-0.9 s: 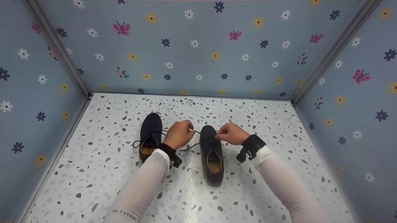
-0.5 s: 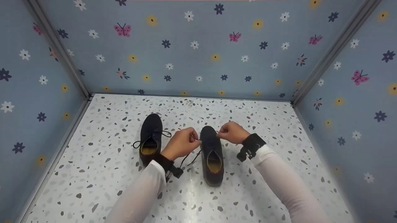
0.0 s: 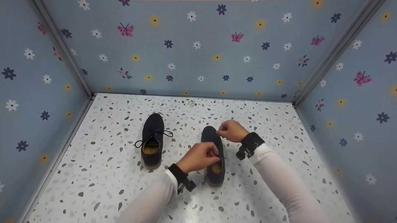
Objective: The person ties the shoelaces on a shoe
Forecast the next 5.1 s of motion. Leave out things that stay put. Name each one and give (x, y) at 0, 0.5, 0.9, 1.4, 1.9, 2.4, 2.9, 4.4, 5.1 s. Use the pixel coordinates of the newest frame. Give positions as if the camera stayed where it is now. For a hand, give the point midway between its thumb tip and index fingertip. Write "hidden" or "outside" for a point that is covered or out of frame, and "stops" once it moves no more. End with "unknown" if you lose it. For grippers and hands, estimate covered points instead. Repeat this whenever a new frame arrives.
left hand: (214, 154) (218, 159) (203, 140) (209, 135) (204, 136) (204, 136) (203, 135) (201, 142) (199, 141)
right hand: (215, 131) (215, 132) (216, 131) (212, 130) (211, 128) (214, 136) (210, 151) (209, 138) (210, 141)

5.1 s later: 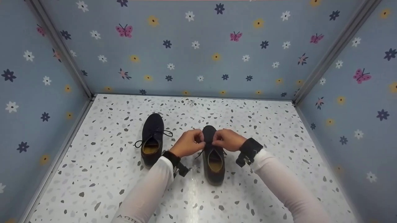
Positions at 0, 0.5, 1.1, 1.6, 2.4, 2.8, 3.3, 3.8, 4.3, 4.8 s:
left hand: (198, 140) (199, 146) (201, 144) (204, 146) (206, 146) (206, 145) (205, 145) (205, 145) (205, 145) (202, 138)

